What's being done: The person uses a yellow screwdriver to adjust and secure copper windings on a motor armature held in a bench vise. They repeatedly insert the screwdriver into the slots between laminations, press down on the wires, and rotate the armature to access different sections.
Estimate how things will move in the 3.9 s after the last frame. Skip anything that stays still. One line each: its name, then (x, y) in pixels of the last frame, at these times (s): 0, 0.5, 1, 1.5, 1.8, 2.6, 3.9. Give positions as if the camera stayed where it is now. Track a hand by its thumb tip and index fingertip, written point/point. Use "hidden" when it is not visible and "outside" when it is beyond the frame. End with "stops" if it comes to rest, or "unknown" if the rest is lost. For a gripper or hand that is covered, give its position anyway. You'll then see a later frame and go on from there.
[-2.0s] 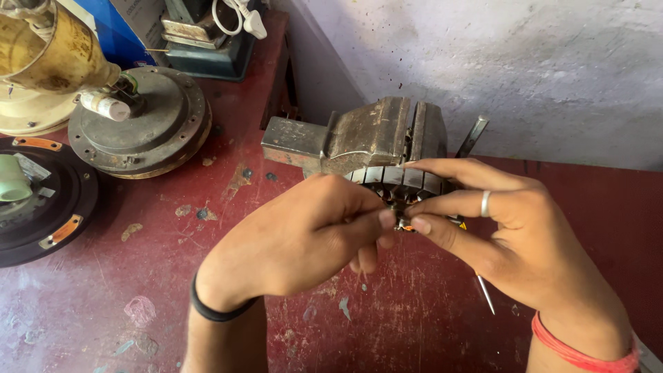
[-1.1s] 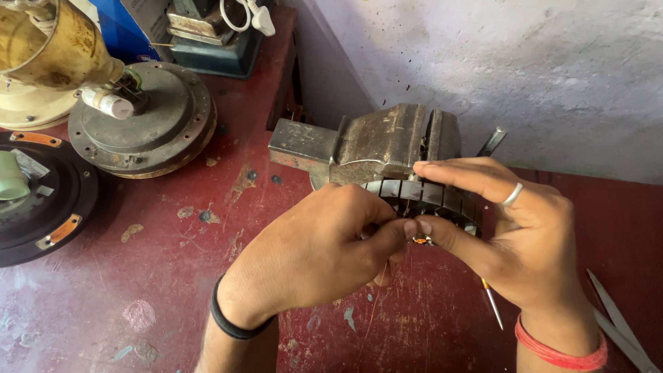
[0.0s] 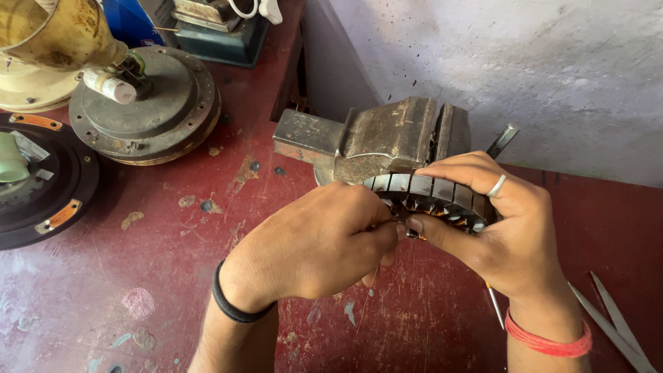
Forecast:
round motor armature with copper windings: (423, 207) (422, 208) (419, 208) (419, 208) (416, 211) (412, 216) (412, 216)
yellow screwdriver: (488, 286) (488, 286) (488, 286) (488, 286) (488, 286) (488, 286) (474, 334)
thin copper wire: (377, 278) (378, 295) (411, 258) (423, 261) (426, 258) (476, 346) outside
left hand: (392, 234)/(379, 266) (394, 252)/(369, 281) (412, 302)/(391, 312) (424, 368)/(412, 363) outside (425, 288)/(374, 295) (302, 279)/(325, 283)
right hand: (411, 222)/(421, 178) (416, 222)/(427, 181) (415, 220)/(428, 180) (418, 216)/(451, 167) (417, 225)/(450, 171) (464, 314)/(473, 303) (470, 364)/outside

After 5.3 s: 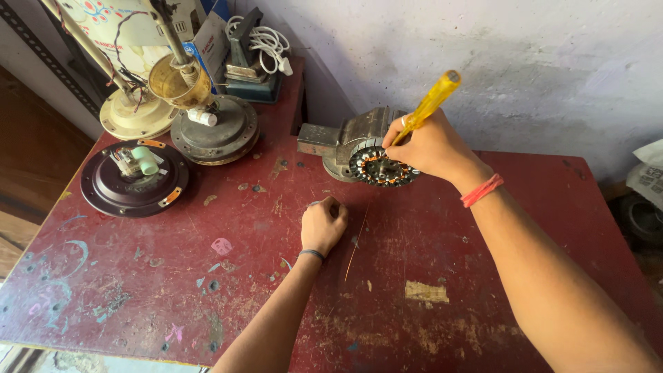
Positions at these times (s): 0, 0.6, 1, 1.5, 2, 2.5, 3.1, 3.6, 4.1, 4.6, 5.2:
yellow screwdriver: (414, 121) (416, 125) (389, 116) (381, 108) (386, 115) (383, 112) (389, 110) (382, 114) (388, 112) (387, 118) (466, 255)
thin copper wire: (355, 247) (355, 247) (355, 247) (355, 247) (355, 247) (355, 247) (355, 247) (355, 247) (355, 247) (355, 247) (371, 228)
left hand: (343, 206)/(338, 209) (341, 208)/(337, 210) (341, 207)/(337, 210) (341, 209)/(337, 211) (342, 209)/(338, 211) (341, 209)/(337, 211) (341, 209)/(337, 209) (341, 208)/(337, 209) (340, 208)/(337, 210) (341, 209)/(337, 211) (350, 196)/(365, 198)
right hand: (389, 151)/(388, 146) (387, 149)/(390, 148) (379, 145)/(386, 141) (379, 146)/(386, 141) (379, 146)/(384, 145) (375, 142)/(380, 140) (377, 140)/(382, 137) (374, 141)/(378, 142) (377, 139)/(382, 138) (378, 146)/(382, 145) (450, 257)/(459, 271)

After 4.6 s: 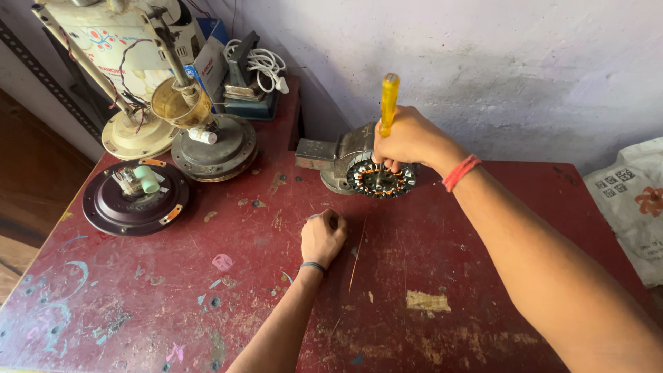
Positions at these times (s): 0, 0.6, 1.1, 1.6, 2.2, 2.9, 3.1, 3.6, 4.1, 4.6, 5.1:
yellow screwdriver: (384, 130) (466, 261) (444, 278) stops
thin copper wire: (357, 256) (371, 238) (383, 221) (396, 242) (340, 264) (339, 270) (333, 273) (374, 186) (374, 199) stops
left hand: (341, 218)/(337, 220) (350, 205)/(364, 207) (381, 222)/(390, 217) (395, 241)/(402, 238) (362, 168)/(369, 177) (370, 161)/(379, 177) (369, 164)/(377, 179) (374, 176)/(380, 192) (372, 191)/(377, 207) stops
right hand: (376, 156)/(380, 155) (450, 263)/(459, 276) (435, 278)/(449, 288) (384, 184)/(381, 167) (386, 172)/(388, 166) (384, 165)/(387, 146) (384, 164)/(386, 144) (388, 164)/(385, 147) (383, 174)/(382, 150) (380, 171)/(382, 150) (383, 172)/(382, 157)

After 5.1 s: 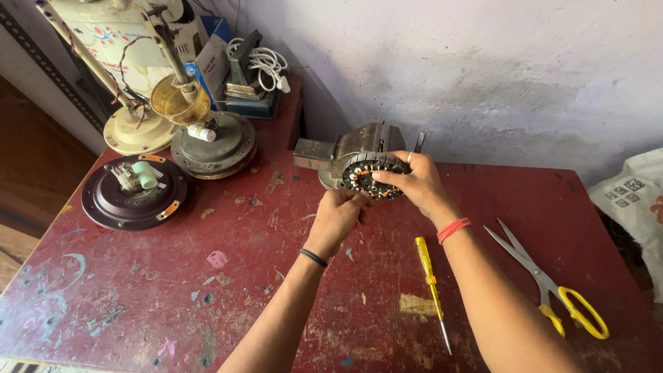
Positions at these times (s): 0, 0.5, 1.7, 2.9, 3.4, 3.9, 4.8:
thin copper wire: (364, 203) (369, 208) (370, 233) (389, 244) (336, 281) (335, 281) (366, 202)
left hand: (362, 194)/(370, 207) (367, 201)/(375, 215) (360, 236)/(377, 234) (384, 243)/(393, 253) (366, 170)/(378, 184) (365, 168)/(374, 186) (363, 194)/(370, 212)
right hand: (376, 175)/(377, 160) (378, 175)/(376, 160) (381, 173)/(383, 162) (374, 185)/(375, 176) (380, 174)/(388, 163) (379, 172)/(385, 149) (376, 177)/(376, 155)

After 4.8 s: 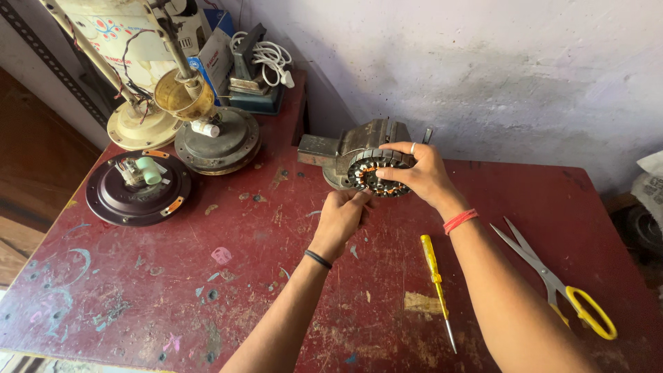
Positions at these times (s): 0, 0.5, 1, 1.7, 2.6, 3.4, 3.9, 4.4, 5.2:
thin copper wire: (369, 198) (368, 209) (366, 223) (365, 248) (364, 273) (374, 188) (364, 204) (387, 269) (391, 229)
left hand: (366, 190)/(373, 208) (366, 202)/(371, 224) (362, 216)/(369, 240) (354, 254)/(373, 253) (360, 226)/(346, 203) (372, 188)/(374, 171) (360, 204)/(371, 201) (384, 271)/(390, 266) (390, 233)/(382, 247)
right hand: (380, 173)/(380, 150) (382, 177)/(380, 156) (381, 173)/(380, 158) (412, 193)/(423, 174) (434, 287)/(440, 287) (431, 294)/(434, 294) (426, 256)/(427, 252) (377, 187)/(376, 171) (380, 180)/(381, 173)

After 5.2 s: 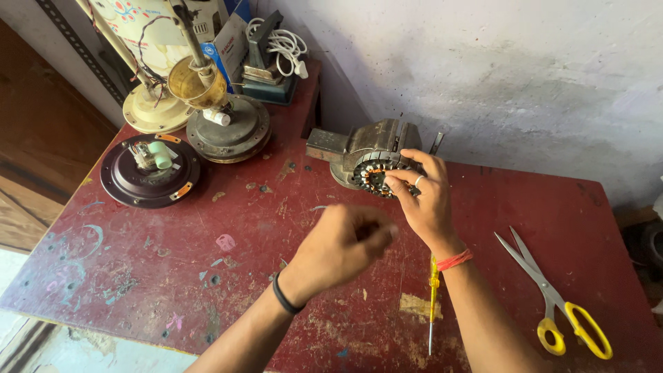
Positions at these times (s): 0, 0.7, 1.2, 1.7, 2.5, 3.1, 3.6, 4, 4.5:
thin copper wire: (394, 229) (325, 272) (322, 273) (374, 201) (372, 210) (364, 227) (357, 236) (348, 244) (349, 265)
left hand: (392, 233)/(383, 246) (376, 165)/(381, 179) (377, 174)/(381, 187) (378, 193)/(377, 208) (372, 207)/(371, 222) (359, 224)/(369, 229) (348, 236)/(359, 237) (341, 246)/(352, 244) (341, 270)/(352, 263)
right hand: (388, 179)/(389, 172) (391, 174)/(401, 149) (390, 174)/(393, 147) (385, 179)/(389, 152) (384, 178)/(387, 157) (385, 179)/(385, 158) (387, 175)/(388, 162) stops

